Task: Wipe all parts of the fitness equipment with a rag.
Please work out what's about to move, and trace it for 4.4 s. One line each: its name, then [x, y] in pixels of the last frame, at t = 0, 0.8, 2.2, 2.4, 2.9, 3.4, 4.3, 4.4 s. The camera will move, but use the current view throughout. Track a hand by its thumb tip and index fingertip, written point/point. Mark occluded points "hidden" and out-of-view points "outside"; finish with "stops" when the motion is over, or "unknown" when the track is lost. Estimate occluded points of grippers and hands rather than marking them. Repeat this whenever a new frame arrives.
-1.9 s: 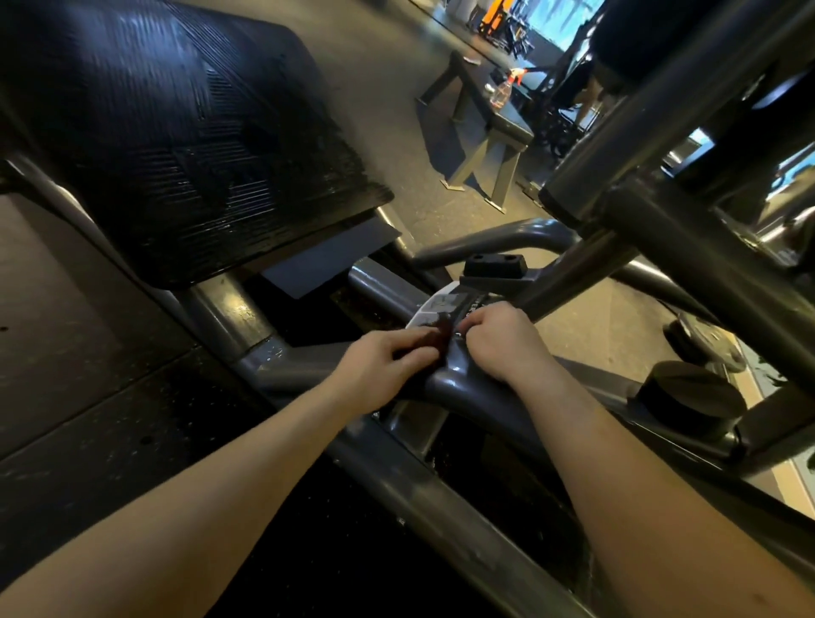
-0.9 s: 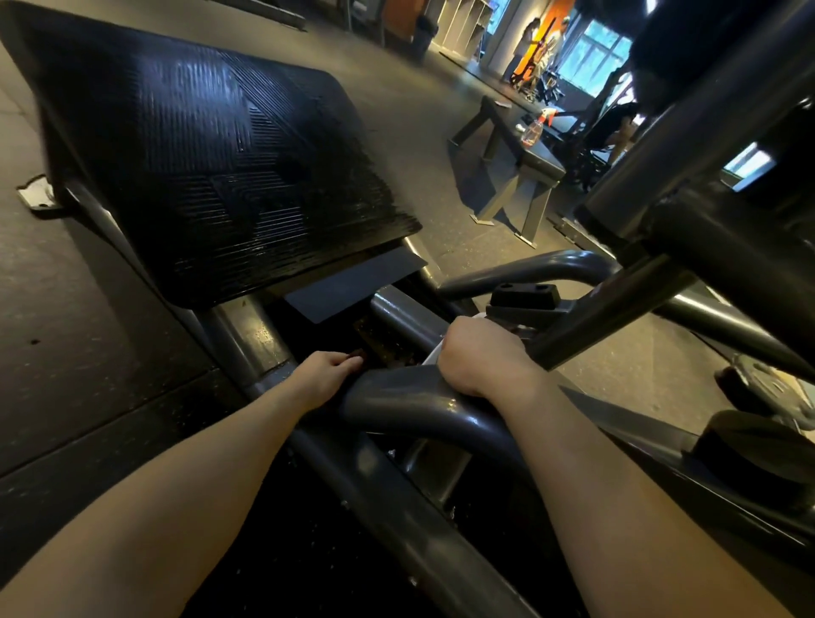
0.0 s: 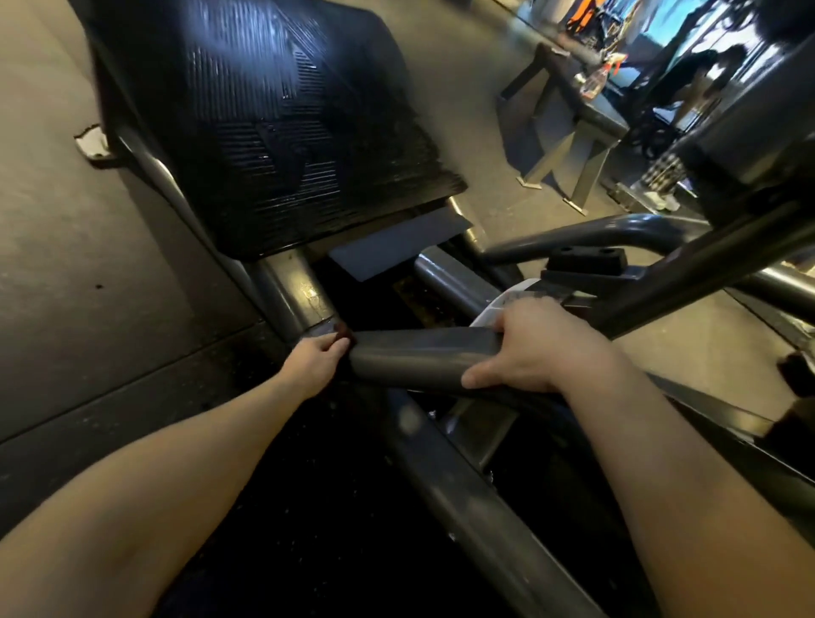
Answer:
dark red rag: [343, 335] [418, 332] [569, 385] [653, 428] outside [784, 476] [732, 446] [792, 484]
left hand: [347, 341]/[349, 340] [420, 337]/[427, 325] [579, 392]/[562, 360] [693, 467]/[679, 420] outside [560, 401]/[554, 366] [600, 411]/[600, 380] [623, 433]/[625, 394]
right hand: [454, 384]/[486, 339] [456, 379]/[488, 338] [672, 487]/[658, 421] [814, 544]/[786, 470] outside [694, 466]/[694, 408] [703, 467]/[677, 423] [783, 507]/[758, 452]

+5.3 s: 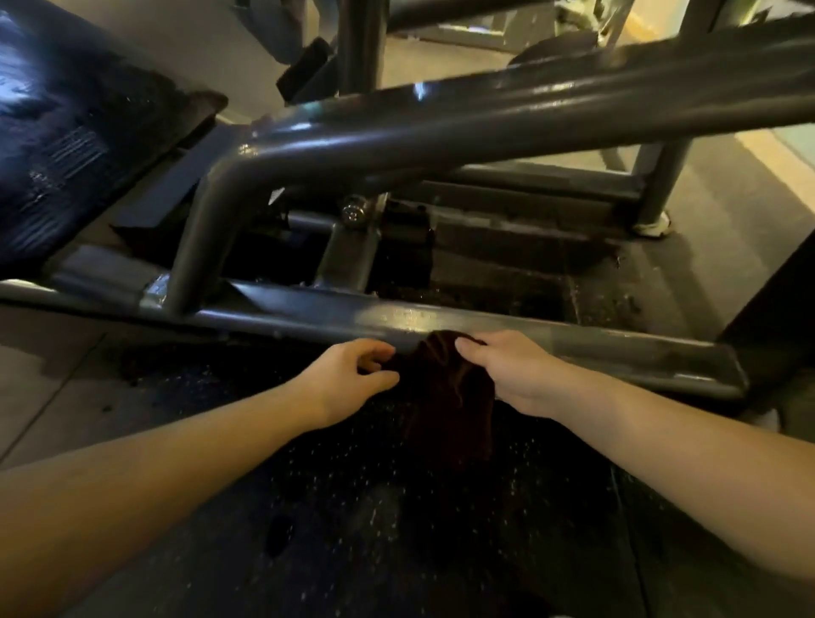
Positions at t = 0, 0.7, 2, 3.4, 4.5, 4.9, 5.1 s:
dark red rag: [448, 398] [428, 413] [379, 377] [398, 402] [442, 409] [513, 393] [583, 378]
left hand: [397, 378]/[395, 350] [410, 402]/[412, 378] [362, 282]/[360, 289] [358, 343]/[374, 388] [432, 373]/[432, 365] [509, 339]/[502, 341] [541, 344]/[532, 330]
right hand: [453, 342]/[443, 348] [442, 372]/[421, 379] [437, 435]/[436, 409] [405, 350]/[391, 341] [460, 391]/[465, 388] [536, 380]/[518, 358] [608, 351]/[599, 338]

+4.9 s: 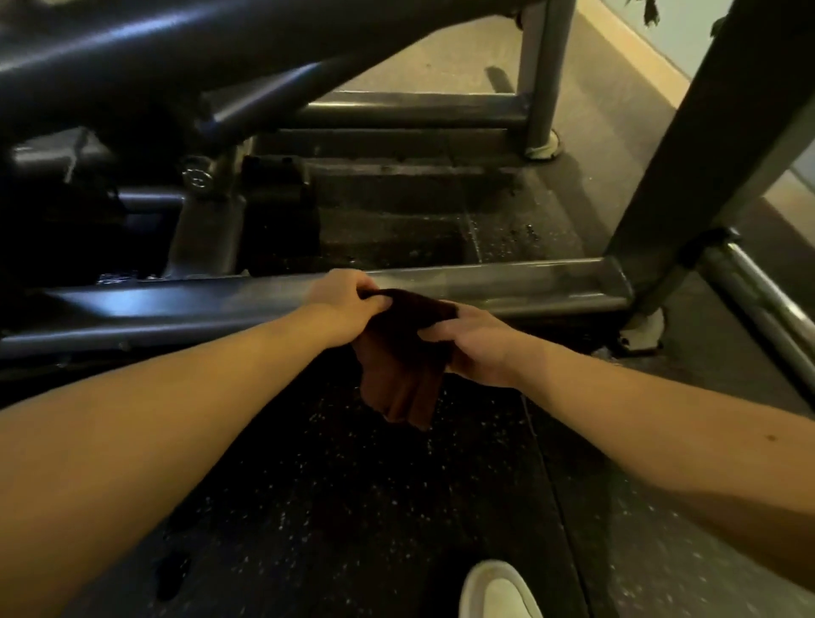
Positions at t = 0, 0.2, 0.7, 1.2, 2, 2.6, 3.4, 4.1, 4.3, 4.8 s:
dark red rag: [402, 354] [475, 321] [505, 274] [549, 277] [513, 291] [442, 281] [349, 282] [283, 286] [286, 289] [371, 278]
left hand: [389, 297]/[382, 300] [430, 294]/[420, 281] [429, 308]/[420, 279] [430, 309]/[422, 274] [421, 305]/[423, 266] [318, 316]/[310, 282] [248, 329]/[240, 299] [199, 321]/[175, 300] stops
right hand: [421, 336]/[401, 316] [494, 288]/[484, 276] [479, 297]/[480, 269] [512, 282]/[520, 263] [477, 305]/[469, 306] [408, 296]/[412, 271] [336, 311]/[326, 284] [261, 315]/[258, 288] [281, 317]/[268, 292] [348, 294]/[350, 271]

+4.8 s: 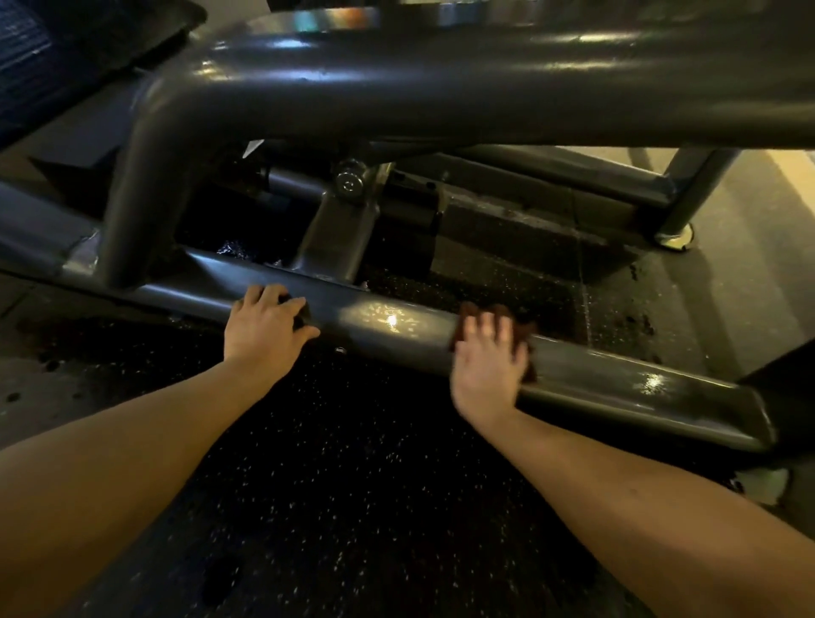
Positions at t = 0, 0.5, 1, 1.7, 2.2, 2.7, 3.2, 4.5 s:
dark red rag: [493, 334] [566, 349] [521, 346] [581, 362] [555, 347] [335, 300] [319, 306] [281, 286]
left hand: [318, 326]/[299, 296] [312, 331]/[298, 302] [394, 345]/[393, 318] [456, 359]/[461, 327] [340, 347]/[341, 315] [251, 330]/[260, 293] [244, 341]/[260, 287] [232, 351]/[221, 310]
right hand: [466, 343]/[471, 317] [545, 362]/[550, 335] [493, 353]/[499, 326] [551, 364]/[558, 339] [526, 351]/[532, 330] [311, 326]/[308, 292] [298, 357]/[293, 320] [279, 336]/[257, 288]

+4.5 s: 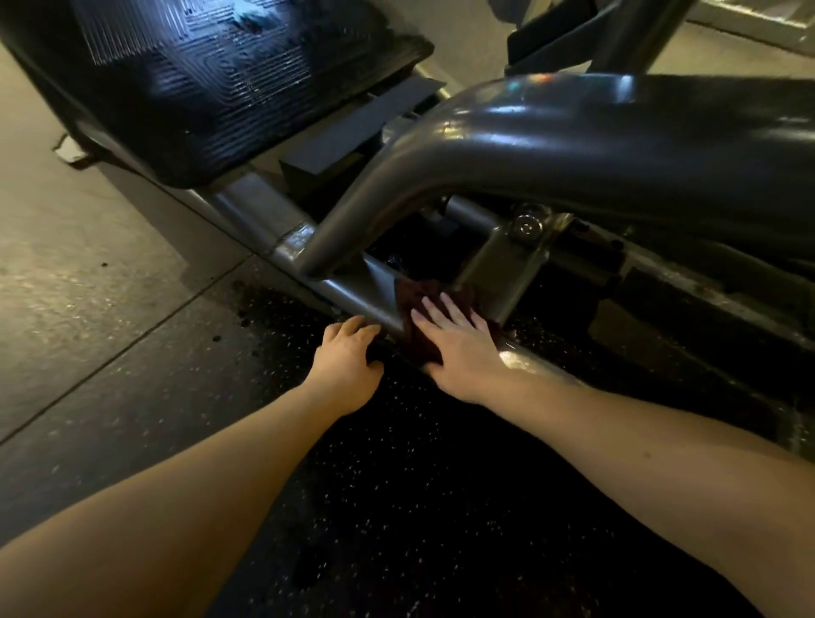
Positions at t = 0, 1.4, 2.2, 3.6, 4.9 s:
dark red rag: [436, 313] [406, 305] [412, 294] [472, 359] [380, 405]
left hand: [379, 362]/[378, 321] [414, 320]/[407, 303] [413, 304]/[417, 286] [479, 393]/[484, 367] [380, 377]/[393, 371]
right hand: [420, 360]/[413, 308] [468, 365]/[460, 336] [467, 382]/[458, 343] [531, 402]/[523, 349] [398, 397]/[393, 391]

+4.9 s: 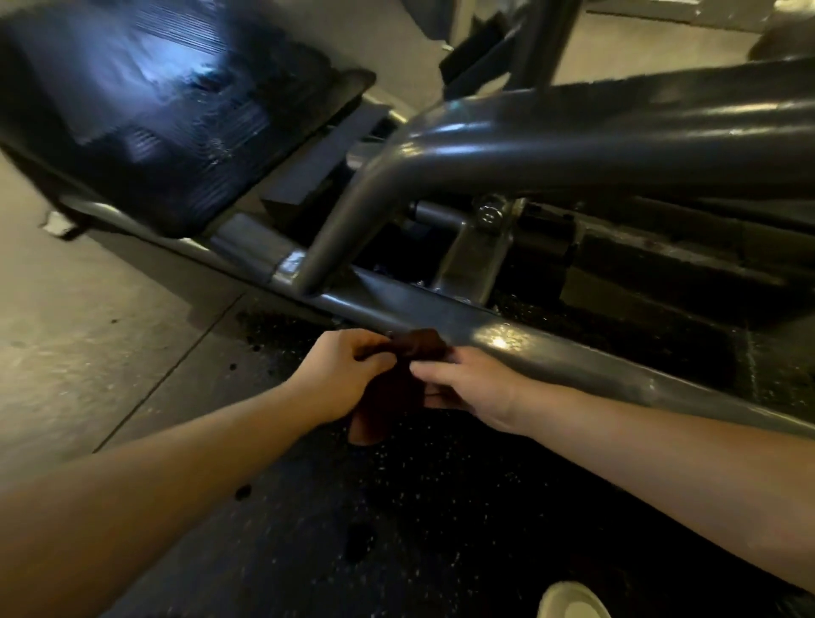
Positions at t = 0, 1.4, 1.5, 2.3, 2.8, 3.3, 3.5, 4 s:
dark red rag: [395, 380] [345, 374] [336, 378] [207, 324] [181, 252] [220, 232] [231, 229] [231, 229]
left hand: [390, 357]/[400, 351] [337, 359]/[316, 357] [328, 365]/[303, 358] [186, 321]/[183, 313] [161, 249]/[152, 236] [207, 205]/[208, 203] [229, 198]/[236, 189] [229, 210]/[240, 202]
right hand: [408, 370]/[402, 367] [363, 339]/[352, 344] [356, 343]/[349, 353] [203, 317]/[227, 291] [182, 253]/[193, 221] [229, 221]/[252, 207] [244, 223]/[267, 212] [244, 232]/[265, 217]

